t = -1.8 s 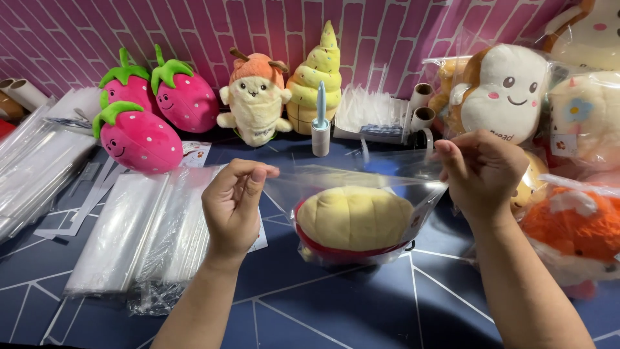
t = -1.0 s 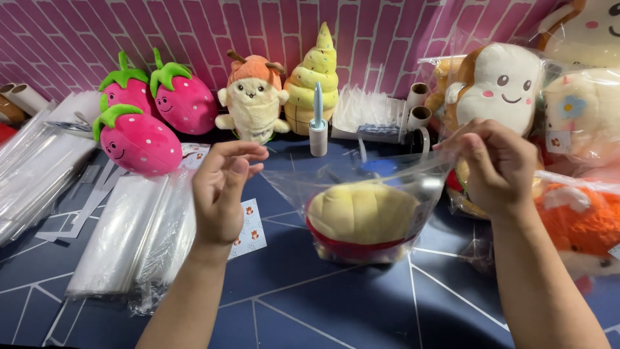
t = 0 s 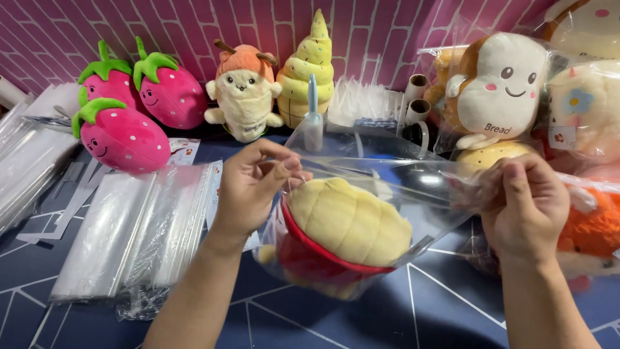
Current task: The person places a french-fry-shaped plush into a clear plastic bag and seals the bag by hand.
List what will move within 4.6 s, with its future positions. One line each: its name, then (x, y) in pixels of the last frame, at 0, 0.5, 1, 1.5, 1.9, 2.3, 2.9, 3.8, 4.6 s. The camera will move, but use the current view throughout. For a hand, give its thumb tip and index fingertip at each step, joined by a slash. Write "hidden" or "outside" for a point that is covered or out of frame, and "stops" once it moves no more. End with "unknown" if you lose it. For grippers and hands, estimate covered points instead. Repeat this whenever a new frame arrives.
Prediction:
red and yellow french-fry plush: (339, 236) (315, 233) (314, 236) (315, 238) (315, 238) (313, 242) (312, 246) (313, 241) (317, 238)
clear plastic bag: (360, 219) (342, 236) (341, 238) (341, 240) (340, 242) (338, 242) (336, 249) (336, 244) (338, 242)
left hand: (297, 164)/(294, 161) (291, 191)/(292, 176) (260, 206)/(249, 187) (263, 208)/(255, 190) (264, 208)/(257, 191) (264, 209)/(256, 194) (265, 208)/(256, 196) (261, 208)/(255, 198) (263, 210)/(260, 202)
right hand: (512, 166)/(504, 176) (459, 240)/(441, 257) (435, 236)/(431, 239) (406, 246)/(406, 231) (383, 280)/(380, 272) (357, 290)/(369, 292) (355, 302)/(359, 305) (348, 284)/(365, 290) (349, 288)/(367, 280)

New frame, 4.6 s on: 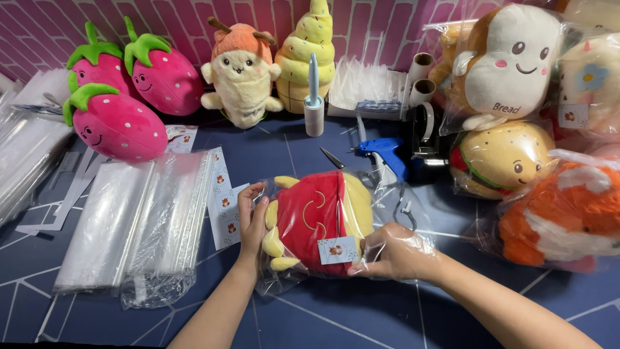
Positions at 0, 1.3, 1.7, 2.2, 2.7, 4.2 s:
red and yellow french-fry plush: (319, 224) (318, 222) (320, 252) (343, 207) (347, 171) (352, 195)
clear plastic bag: (341, 228) (337, 220) (322, 236) (351, 185) (350, 150) (356, 173)
left hand: (264, 197)/(260, 188) (262, 209)/(242, 174) (263, 201)/(275, 205) (303, 177)/(309, 153) (271, 130)/(306, 128) (268, 141)/(283, 144)
right hand: (352, 272)/(371, 265) (424, 199)/(417, 203) (425, 222)/(416, 214) (396, 168)/(395, 153) (442, 122)/(443, 113) (478, 119)/(459, 116)

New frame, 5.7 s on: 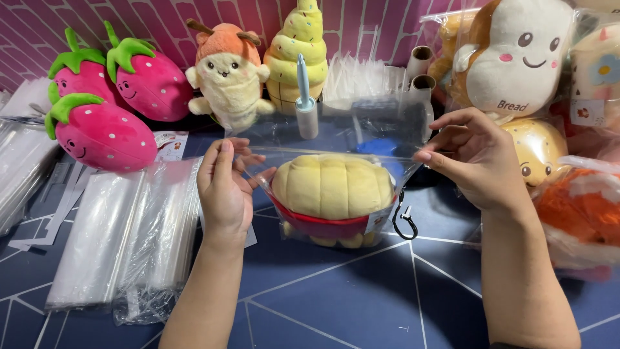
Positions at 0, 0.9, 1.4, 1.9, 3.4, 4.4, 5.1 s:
red and yellow french-fry plush: (331, 198) (337, 196) (328, 205) (328, 208) (346, 199) (332, 203) (328, 196)
clear plastic bag: (331, 174) (338, 171) (331, 183) (330, 185) (350, 177) (333, 176) (330, 182)
left hand: (227, 144)/(242, 147) (235, 150)/(252, 151) (240, 152)/(254, 152) (231, 156)/(249, 161) (255, 143)/(265, 143) (238, 137)/(249, 141) (234, 167)/(241, 172)
right hand: (419, 157)/(433, 129) (446, 124)/(438, 133) (426, 137)/(418, 127) (439, 135)/(433, 130) (474, 122)/(493, 123) (408, 133)/(400, 139) (414, 162)/(404, 166)

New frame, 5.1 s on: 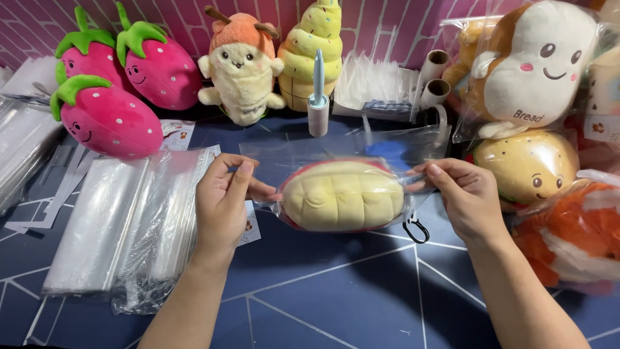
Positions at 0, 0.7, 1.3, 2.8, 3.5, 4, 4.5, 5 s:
clear plastic bag: (344, 182) (346, 182) (348, 176) (350, 186) (347, 191) (348, 189) (346, 194) (344, 198)
left hand: (249, 162)/(255, 166) (249, 161)/(254, 166) (248, 156)/(230, 142) (253, 175)/(259, 171) (247, 164)/(239, 155) (239, 164)/(248, 170) (242, 173)/(262, 167) (257, 188)/(264, 177)
right hand: (429, 166)/(418, 170) (450, 145)/(466, 127) (465, 147)/(488, 144) (467, 165)/(465, 168) (469, 157)/(477, 149) (472, 150)/(485, 148) (464, 159)/(440, 154) (438, 181)/(429, 156)

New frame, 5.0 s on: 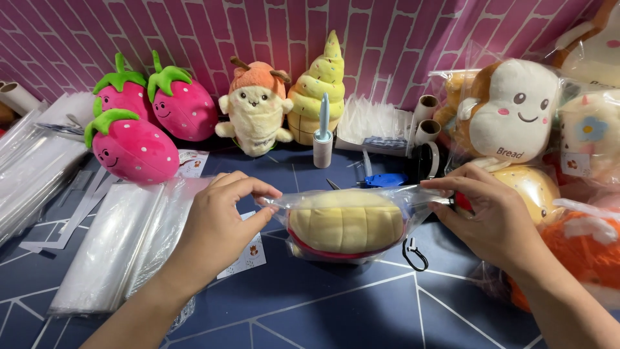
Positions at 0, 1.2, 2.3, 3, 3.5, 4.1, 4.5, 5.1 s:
clear plastic bag: (349, 219) (349, 212) (353, 212) (353, 213) (353, 212) (354, 206) stops
left hand: (271, 208)/(278, 198) (269, 184)/(273, 178) (281, 181)/(281, 178) (279, 184)/(283, 177) (280, 184)/(279, 167) (270, 177)/(270, 174) (273, 180)/(279, 175) (282, 190)/(271, 169)
right hand: (432, 206)/(422, 184) (445, 188)/(444, 177) (449, 186)/(449, 177) (448, 187)/(449, 180) (449, 183)/(450, 177) (450, 177)/(437, 172) (441, 182)/(447, 170) (452, 182)/(462, 161)

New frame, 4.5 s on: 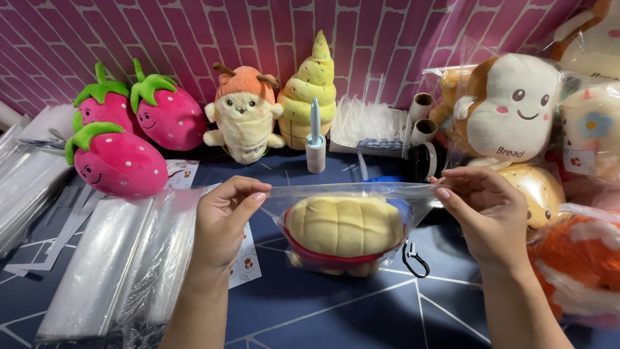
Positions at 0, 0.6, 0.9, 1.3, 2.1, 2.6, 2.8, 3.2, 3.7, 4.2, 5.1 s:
left hand: (262, 194)/(267, 189) (271, 205)/(257, 184) (267, 197)/(247, 175) (265, 178)/(235, 148) (251, 172)/(225, 156) (247, 193)/(265, 183) (266, 185)/(271, 178) (260, 176)/(273, 165) (251, 171)/(250, 169) (245, 185)/(232, 170) (246, 195)/(220, 154)
right hand: (438, 190)/(444, 176) (450, 189)/(460, 165) (438, 174)/(421, 162) (440, 165)/(437, 162) (457, 166)/(456, 163) (436, 184)/(438, 164) (428, 188)/(436, 160) (441, 173)/(439, 170) (447, 175)/(456, 164) (451, 184)/(449, 178) (441, 194)/(440, 176)

